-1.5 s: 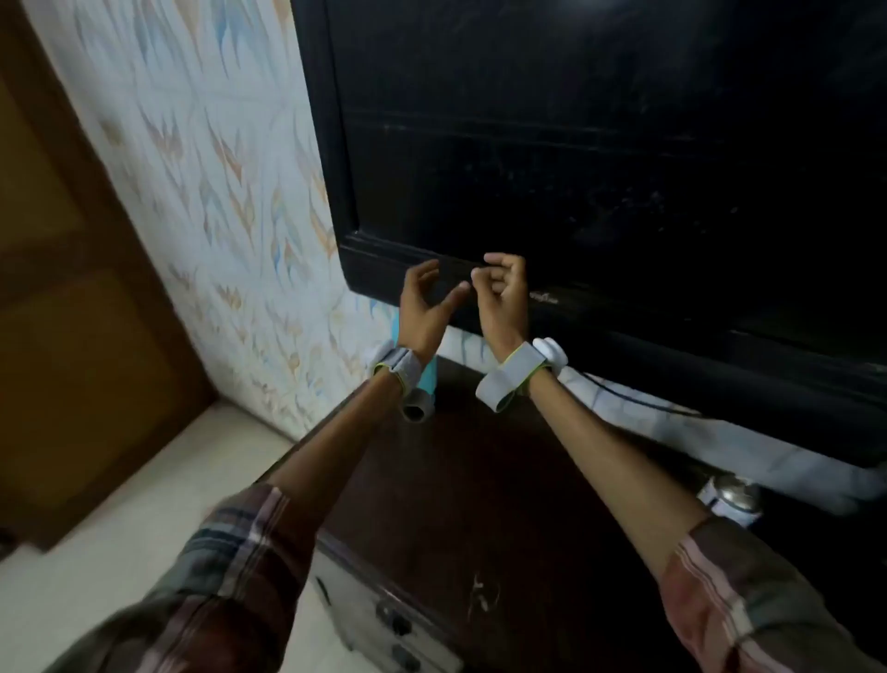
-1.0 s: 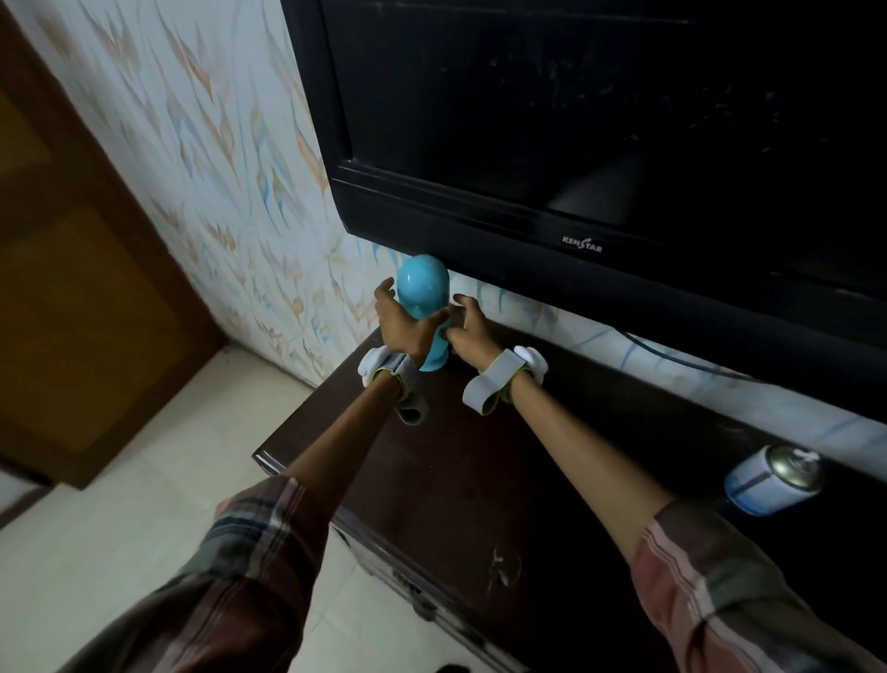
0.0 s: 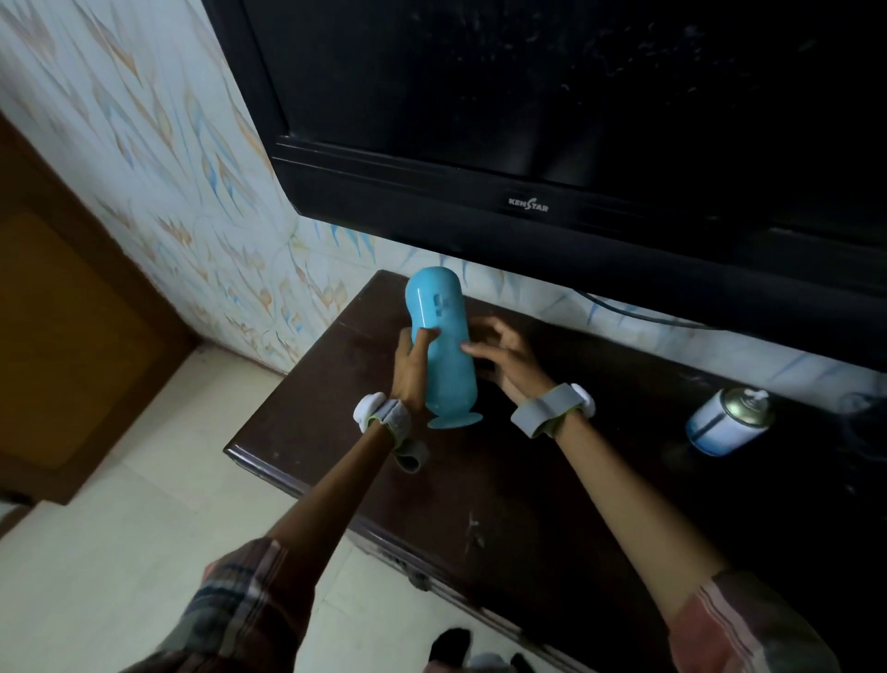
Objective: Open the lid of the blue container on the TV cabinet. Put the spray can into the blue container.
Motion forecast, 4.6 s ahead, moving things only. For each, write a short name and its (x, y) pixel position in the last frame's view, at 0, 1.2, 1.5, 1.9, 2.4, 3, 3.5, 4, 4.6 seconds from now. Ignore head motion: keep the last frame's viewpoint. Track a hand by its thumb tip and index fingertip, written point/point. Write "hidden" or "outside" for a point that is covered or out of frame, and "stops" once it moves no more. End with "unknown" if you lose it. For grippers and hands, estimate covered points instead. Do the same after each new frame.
light blue plastic dispenser container: (443, 346) (510, 386) (516, 376) (520, 378) (538, 384) (555, 387) (543, 377) (537, 377) (535, 380)
white and blue spray can: (728, 420) (728, 420) (728, 420) (728, 420) (728, 420) (714, 405) (606, 367) (552, 390) (545, 397)
left hand: (440, 332)/(436, 340) (520, 387)/(510, 377) (527, 367)/(506, 355) (506, 349)/(504, 355) (526, 361)/(524, 362) (548, 367)/(536, 366) (541, 362)/(520, 354) (540, 364)/(520, 355) (534, 366)/(518, 359)
right hand: (462, 350)/(466, 331) (500, 400)/(527, 351) (518, 384)/(528, 353) (556, 365)/(535, 377) (659, 374)/(657, 352) (681, 408)/(752, 395) (592, 364)/(632, 346) (542, 384)/(581, 368) (545, 396)/(550, 374)

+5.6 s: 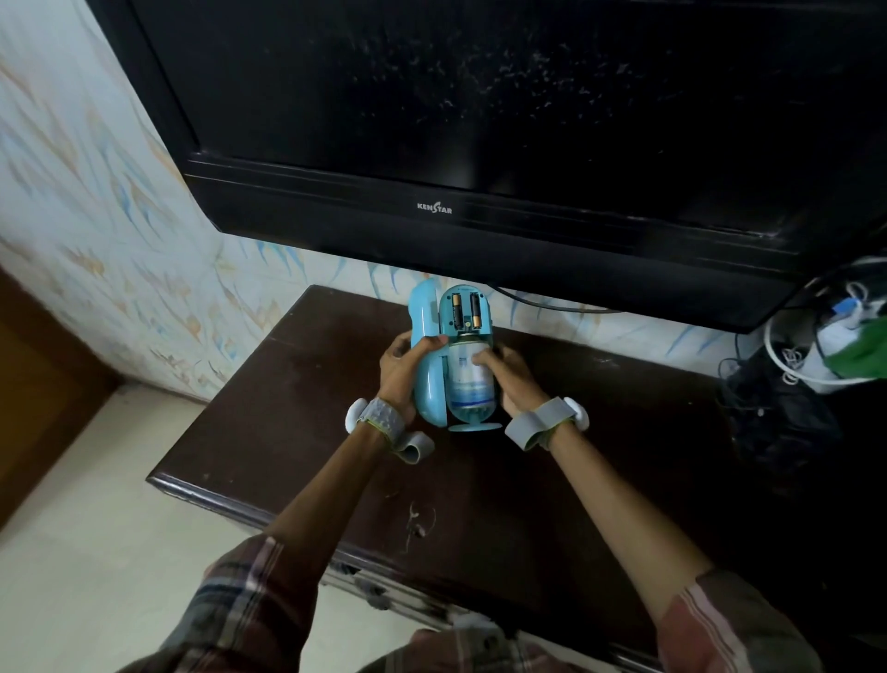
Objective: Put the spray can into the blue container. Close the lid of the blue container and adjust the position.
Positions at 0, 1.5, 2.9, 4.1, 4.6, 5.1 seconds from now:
light blue plastic dispenser container: (453, 357) (445, 354) (435, 371) (393, 344) (332, 326) (304, 301)
left hand: (447, 344)/(435, 339) (451, 334)/(429, 334) (429, 333)/(430, 335) (405, 326)/(376, 307) (350, 332)/(305, 305) (319, 307)/(279, 282)
right hand: (465, 361)/(461, 350) (472, 329)/(471, 328) (428, 331)/(414, 345) (393, 349)/(404, 316) (344, 351)/(352, 307) (311, 325)/(325, 285)

